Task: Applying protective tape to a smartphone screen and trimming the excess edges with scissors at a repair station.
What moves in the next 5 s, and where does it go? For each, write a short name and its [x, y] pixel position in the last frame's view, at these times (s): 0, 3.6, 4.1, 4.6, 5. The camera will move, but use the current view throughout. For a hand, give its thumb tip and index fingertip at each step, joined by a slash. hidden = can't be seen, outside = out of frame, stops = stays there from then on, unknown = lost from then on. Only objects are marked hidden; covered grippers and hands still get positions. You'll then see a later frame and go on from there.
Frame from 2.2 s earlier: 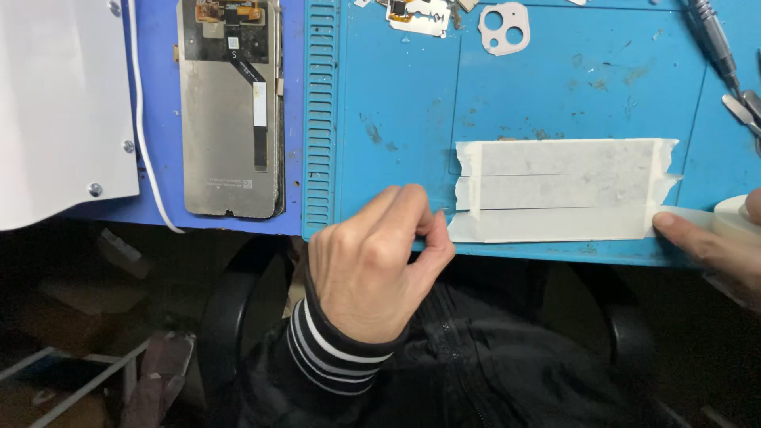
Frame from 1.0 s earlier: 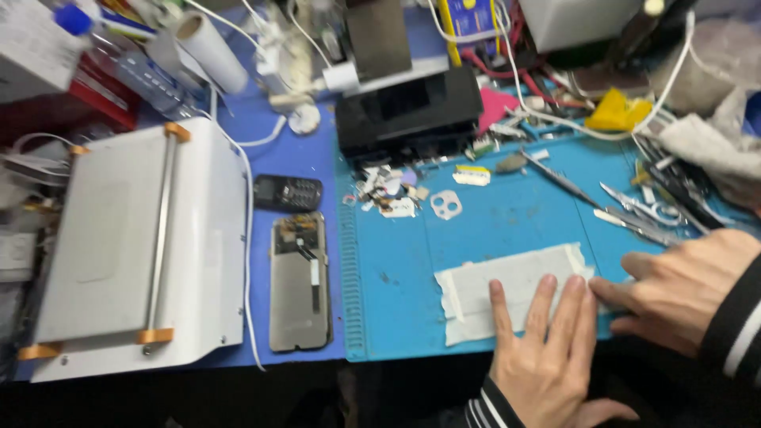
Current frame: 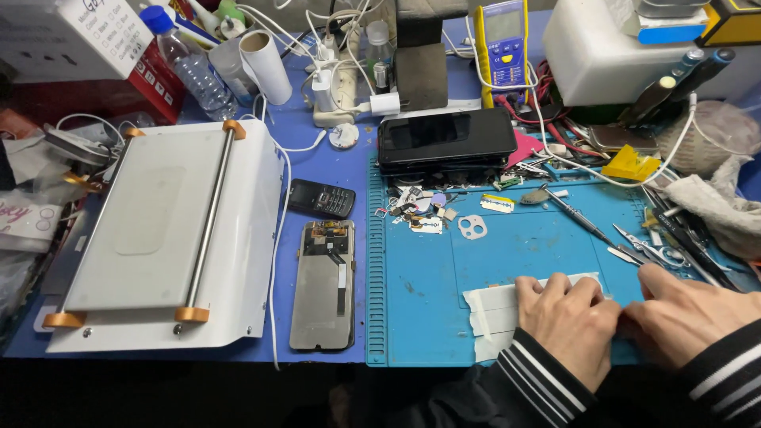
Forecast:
phone screen covered in masking tape: [537, 316] [571, 318] [461, 286] [471, 318] [472, 319]
small metal scissors: [649, 248] [649, 248] [615, 238] [629, 243] [613, 226]
left hand: [593, 324]/[601, 325] [568, 320]/[562, 309] [459, 267]/[452, 241] [461, 282]/[459, 237] [467, 283]/[476, 245]

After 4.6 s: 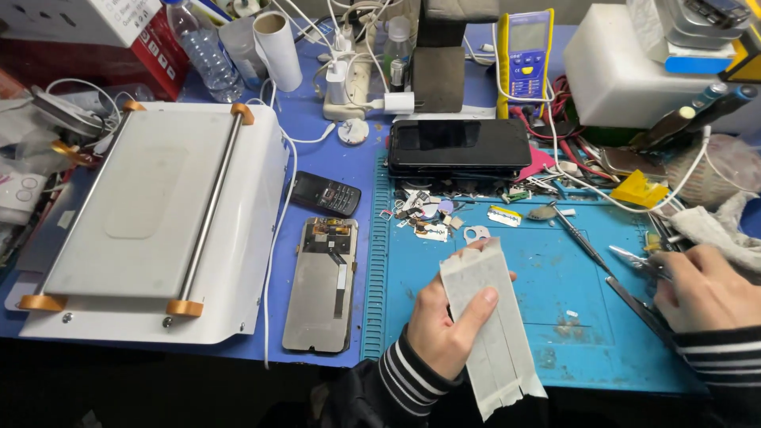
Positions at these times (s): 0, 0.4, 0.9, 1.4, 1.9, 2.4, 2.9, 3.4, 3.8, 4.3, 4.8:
small metal scissors: [644, 264] [641, 245] [564, 268] [560, 276] [552, 276] [547, 277] stops
left hand: [487, 293]/[487, 246] [494, 295]/[503, 256] [488, 297]/[510, 288] [499, 298]/[518, 292] [504, 300]/[523, 299] [503, 302]/[523, 303] [505, 303]/[524, 304] [504, 303]/[523, 303] [509, 304]/[524, 298] [513, 309]/[529, 301] [514, 316]/[522, 305]
right hand: [670, 292]/[666, 261] [638, 270]/[643, 228] [561, 305]/[551, 271] [560, 324]/[555, 295] [551, 322]/[549, 295] [547, 318]/[544, 292] [547, 319]/[544, 293] [549, 321]/[544, 297] [544, 319]/[545, 291] [547, 327]/[538, 293] [549, 330]/[538, 297]

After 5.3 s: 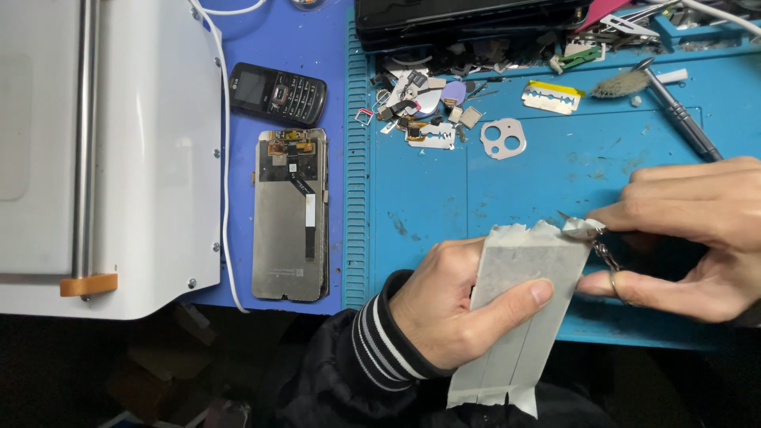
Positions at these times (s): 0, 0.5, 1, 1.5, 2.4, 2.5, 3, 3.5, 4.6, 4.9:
phone screen covered in masking tape: [518, 316] [508, 321] [510, 327] [502, 325] [497, 327] [496, 327] [496, 328] [495, 333] stops
small metal scissors: [601, 246] [622, 229] [618, 261] [604, 265] [603, 266] [603, 264] [607, 261] [603, 271] [607, 274] [631, 262]
left hand: [532, 292]/[539, 278] [530, 295]/[562, 267] [536, 294]/[557, 249] [531, 296]/[551, 292] [526, 299]/[552, 292] [525, 298]/[552, 289] [528, 301]/[550, 294] [528, 307]/[531, 309] [535, 313]/[553, 314] [531, 312]/[554, 297]
right hand: [596, 285]/[586, 235] [614, 288]/[601, 231] [620, 312]/[599, 263] [619, 308]/[578, 246] [616, 314]/[579, 253] [617, 313]/[576, 251] [624, 301]/[582, 255] [617, 319]/[579, 263] [618, 316]/[580, 266] [632, 315]/[592, 245]

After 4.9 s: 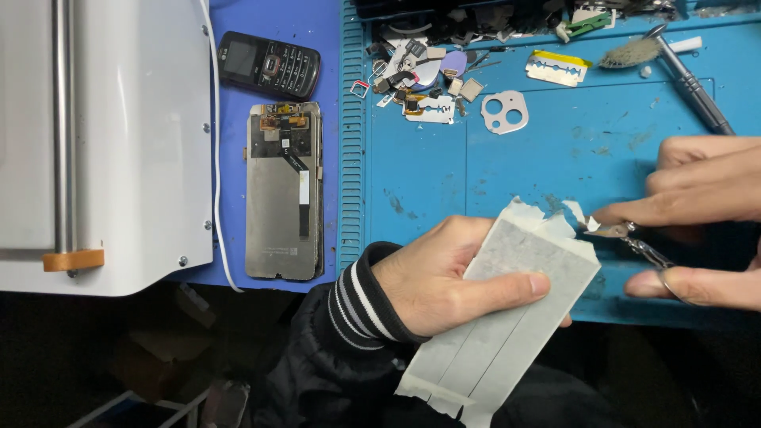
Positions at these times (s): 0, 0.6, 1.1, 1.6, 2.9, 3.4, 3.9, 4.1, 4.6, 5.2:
phone screen covered in masking tape: [501, 315] [497, 326] [489, 334] [496, 339] [511, 318] [514, 320] [513, 325] [514, 330] [513, 332] [517, 340]
small metal scissors: [636, 243] [626, 257] [618, 271] [626, 272] [645, 258] [610, 250] [615, 247] [632, 244] [632, 253] [626, 246]
left hand: [534, 292]/[557, 277] [533, 299]/[550, 277] [529, 311]/[537, 288] [530, 329]/[544, 299] [547, 292]/[539, 289] [547, 295]/[543, 286] [544, 305]/[548, 292] [547, 307]/[549, 297] [549, 312]/[545, 302] [549, 321]/[546, 306]
right hand: [634, 297]/[596, 225] [644, 311]/[600, 257] [632, 313]/[593, 259] [628, 319]/[585, 270] [655, 305]/[616, 262] [621, 290]/[612, 246] [628, 293]/[603, 246] [640, 288]/[616, 248] [642, 304]/[607, 253] [647, 288]/[606, 239]

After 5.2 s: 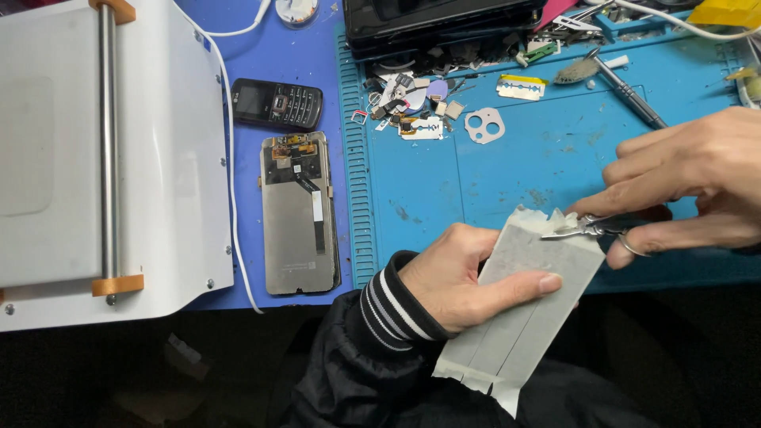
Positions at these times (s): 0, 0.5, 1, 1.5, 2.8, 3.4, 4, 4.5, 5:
phone screen covered in masking tape: [520, 309] [511, 297] [514, 280] [516, 279] [513, 275] [512, 272] [519, 297] [511, 277] [509, 277]
small metal scissors: [601, 228] [672, 184] [580, 225] [584, 223] [549, 225] [549, 227] [674, 159] [562, 225] [545, 226]
left hand: [544, 283]/[540, 277] [535, 271]/[538, 263] [529, 248]/[520, 253] [531, 250]/[519, 253] [527, 247]/[519, 252] [527, 249]/[515, 255] [533, 272]/[529, 265] [526, 246]/[515, 249] [521, 252]/[509, 257]
right hand: [625, 262]/[583, 225] [666, 234]/[622, 186] [585, 263]/[599, 238] [589, 268]/[609, 244] [534, 267]/[576, 247] [542, 268]/[567, 249] [644, 221]/[663, 200] [559, 268]/[598, 247] [539, 262]/[580, 235]

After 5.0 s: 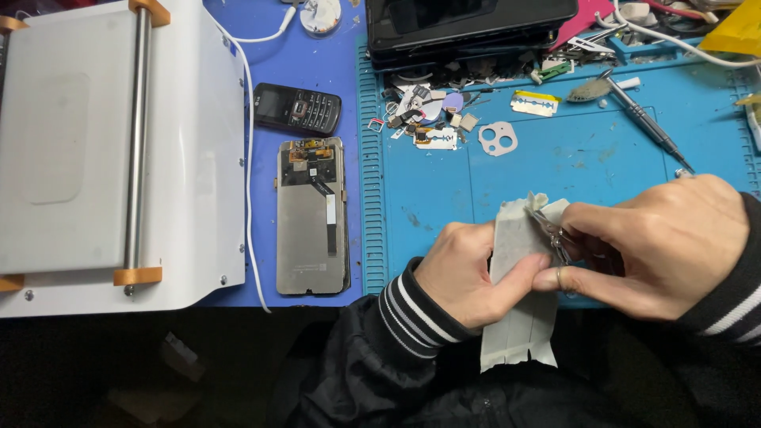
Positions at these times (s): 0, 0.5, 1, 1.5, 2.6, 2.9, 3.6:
phone screen covered in masking tape: [523, 287] [540, 291] [543, 285] [548, 284] [548, 288] [551, 290] [528, 304]
small metal scissors: [556, 240] [565, 238] [562, 239] [561, 239] [566, 243] [572, 243] [597, 250]
left hand: [535, 262]/[523, 267] [529, 293]/[535, 267] [542, 297]/[546, 263] [540, 303]/[548, 256] [540, 308]/[547, 269] [545, 309]/[550, 271] [545, 287]/[541, 271]
right hand: [551, 275]/[591, 250] [560, 291]/[585, 243] [553, 292]/[578, 252] [539, 288]/[581, 229] [549, 293]/[583, 247] [567, 294]/[584, 258] [603, 309]/[653, 287]

